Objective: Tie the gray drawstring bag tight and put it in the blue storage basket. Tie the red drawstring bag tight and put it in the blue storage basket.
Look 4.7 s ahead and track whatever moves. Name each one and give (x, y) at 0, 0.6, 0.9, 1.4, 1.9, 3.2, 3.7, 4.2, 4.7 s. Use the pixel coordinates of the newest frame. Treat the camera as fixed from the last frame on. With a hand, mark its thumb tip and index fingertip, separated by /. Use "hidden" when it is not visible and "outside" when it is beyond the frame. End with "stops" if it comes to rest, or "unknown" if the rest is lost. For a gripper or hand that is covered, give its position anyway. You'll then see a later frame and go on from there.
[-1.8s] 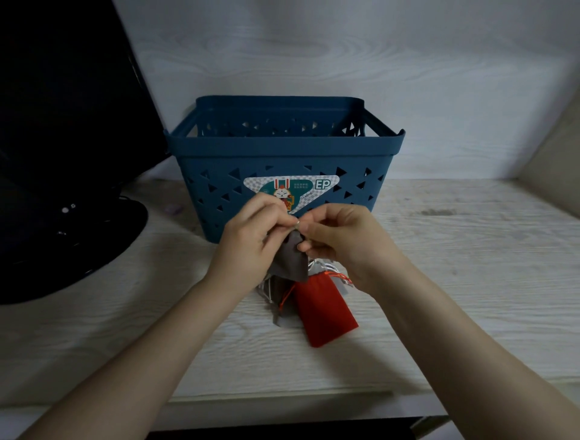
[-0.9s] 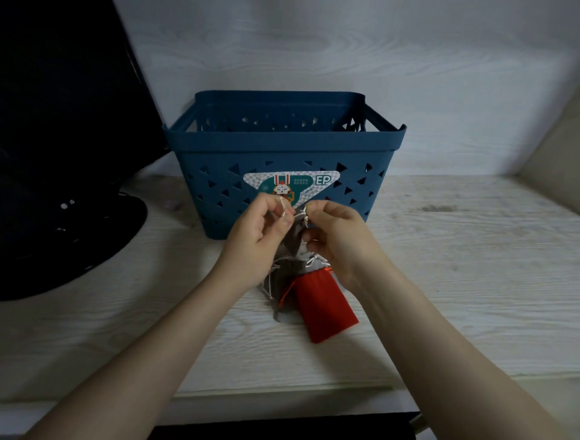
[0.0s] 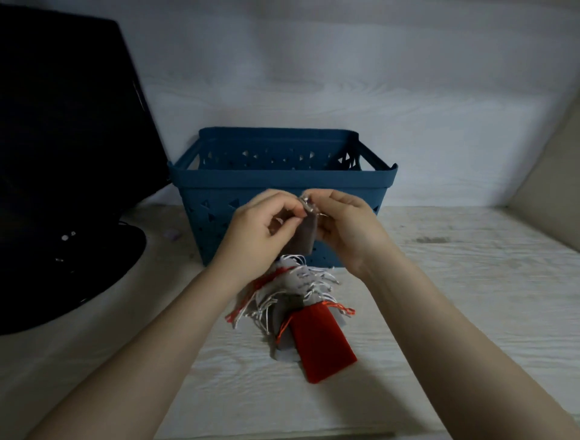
red drawstring bag: (322, 342) (322, 342) (322, 342) (322, 351) (317, 317) (304, 271) (302, 269) (301, 275) (309, 281)
left hand: (299, 216)/(307, 215) (300, 163)/(292, 147) (293, 219)/(292, 220) (297, 289)/(306, 289) (297, 275)/(291, 298) (275, 231)/(279, 243) (291, 248)/(297, 240) (290, 250)/(298, 258) (314, 275)/(308, 284)
right hand: (309, 198)/(302, 197) (339, 182)/(331, 178) (314, 276)/(308, 279) (323, 315)/(308, 304) (324, 272)/(320, 266) (311, 243)/(301, 252) (304, 248)/(295, 259) (323, 241)/(313, 255) (307, 253)/(304, 272)

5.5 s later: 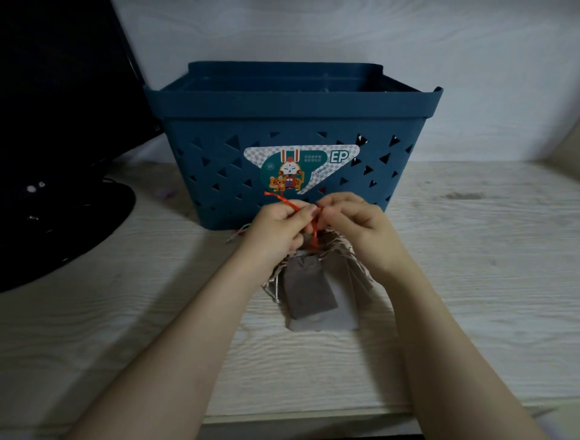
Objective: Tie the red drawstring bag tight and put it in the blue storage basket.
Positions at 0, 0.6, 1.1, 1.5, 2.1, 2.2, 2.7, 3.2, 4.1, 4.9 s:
red drawstring bag: (314, 224) (321, 228) (319, 232) (315, 232) (321, 235) (321, 233) (332, 240) (318, 237) (316, 243) (320, 216)
left hand: (311, 207)/(318, 218) (318, 215)/(325, 212) (309, 205)/(307, 200) (314, 207)/(314, 206) (314, 205)/(323, 198) (308, 201)/(314, 201) (309, 195)/(298, 225) (317, 199)/(315, 205) (310, 218)/(305, 235) (305, 196)/(302, 223)
right hand: (319, 213)/(317, 225) (322, 212)/(316, 211) (315, 216)/(316, 227) (314, 218)/(308, 219) (345, 205)/(357, 218) (352, 195)/(363, 215) (336, 192)/(322, 207) (314, 205)/(316, 218) (315, 209)/(298, 193) (318, 206)/(314, 209)

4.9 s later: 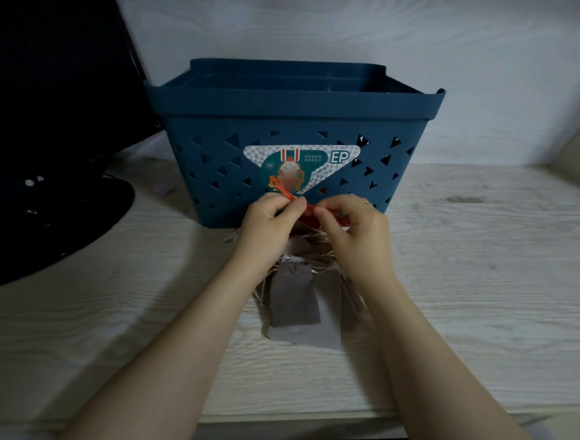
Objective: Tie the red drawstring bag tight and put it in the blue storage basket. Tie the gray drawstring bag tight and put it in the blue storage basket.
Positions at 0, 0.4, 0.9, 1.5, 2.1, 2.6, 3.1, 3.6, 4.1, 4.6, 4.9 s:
red drawstring bag: (319, 217) (326, 210) (313, 230) (311, 230) (312, 232) (323, 221) (337, 225) (334, 196) (312, 69) hidden hidden
left hand: (304, 196)/(300, 223) (310, 206)/(316, 211) (311, 216)/(315, 212) (300, 216)/(306, 211) (308, 209)/(310, 208) (308, 201)/(309, 211) (331, 212)/(329, 225) (335, 207)/(341, 199) (308, 50)/(312, 32) (313, 199)/(309, 199) (300, 266)/(289, 261)
right hand: (317, 206)/(313, 209) (318, 212)/(315, 223) (316, 215)/(309, 210) (314, 215)/(308, 220) (311, 214)/(310, 216) (329, 206)/(329, 212) (332, 208)/(331, 210) (351, 166)/(339, 164) (389, 46)/(375, 48) (315, 204)/(315, 207) (303, 263)/(306, 259)

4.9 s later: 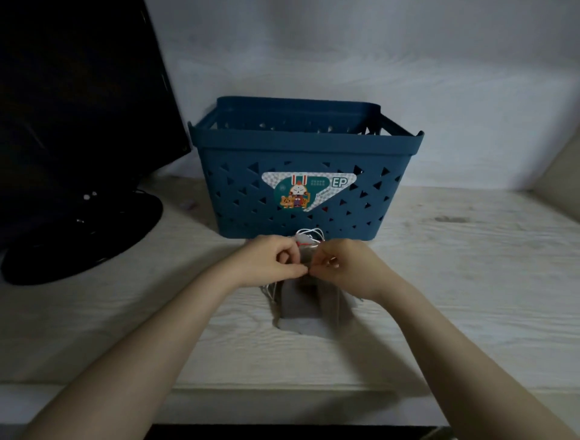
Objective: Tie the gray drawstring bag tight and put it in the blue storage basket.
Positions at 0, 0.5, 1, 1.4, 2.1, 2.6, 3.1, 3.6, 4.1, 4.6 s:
small dark gray drawstring bag: (301, 295) (314, 250) (326, 239) (316, 230) (320, 243) (318, 250) (317, 248) (314, 258) (309, 251) (308, 250)
left hand: (306, 272)/(297, 267) (310, 225)/(303, 222) (304, 218)/(306, 228) (282, 197)/(288, 205) (301, 195)/(309, 212) (326, 223)/(327, 209) (315, 212)/(326, 218) (314, 217)/(309, 231) (321, 223)/(315, 244) (318, 218)/(314, 235)
right hand: (308, 268)/(311, 266) (332, 223)/(338, 228) (352, 215)/(344, 217) (350, 202)/(352, 218) (334, 211)/(324, 212) (329, 214)/(331, 222) (334, 213)/(337, 211) (332, 211)/(338, 205) (317, 221)/(314, 212) (319, 220)/(316, 213)

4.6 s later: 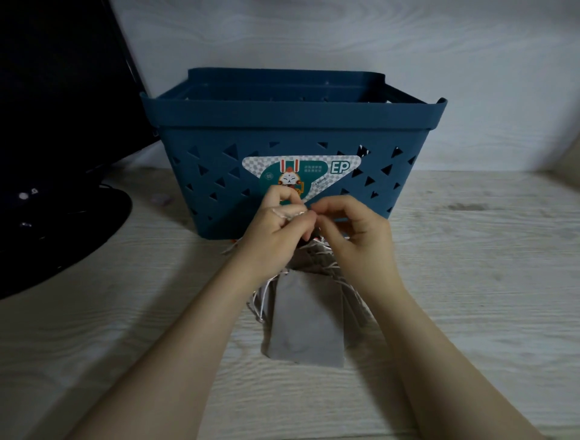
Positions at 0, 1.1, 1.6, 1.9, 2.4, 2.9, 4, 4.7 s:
small dark gray drawstring bag: (302, 255) (306, 252) (307, 254) (304, 253) (309, 253) (337, 234) (307, 253) (298, 266)
left hand: (314, 213)/(309, 235) (313, 221)/(320, 220) (311, 218)/(318, 213) (306, 215)/(306, 212) (314, 218)/(312, 222) (304, 205)/(299, 230) (314, 223)/(322, 217) (313, 219)/(316, 232)
right hand: (316, 216)/(311, 207) (317, 227)/(319, 233) (319, 220)/(317, 234) (308, 227)/(302, 226) (342, 220)/(341, 233) (367, 183)/(353, 200) (322, 209)/(322, 205) (320, 216)/(300, 194)

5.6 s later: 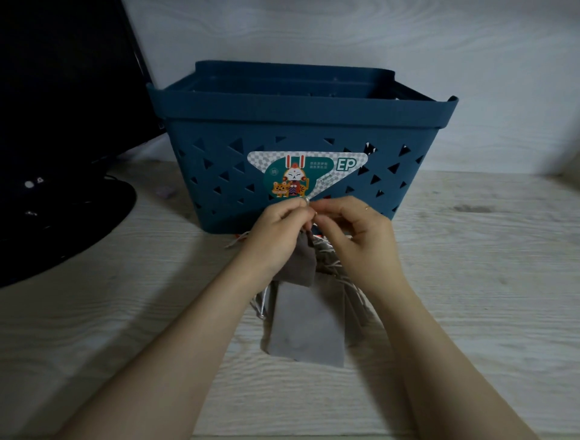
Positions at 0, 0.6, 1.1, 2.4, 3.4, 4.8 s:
small dark gray drawstring bag: (299, 261) (294, 245) (297, 261) (314, 248) (318, 236) (336, 198)
left hand: (313, 208)/(305, 227) (297, 187)/(302, 205) (314, 200)/(320, 205) (314, 210)/(312, 204) (318, 211)/(315, 217) (332, 208)/(337, 199)
right hand: (316, 214)/(307, 206) (314, 216)/(316, 200) (311, 217)/(320, 213) (324, 210)/(320, 216) (325, 217)/(320, 215) (339, 185)/(338, 198)

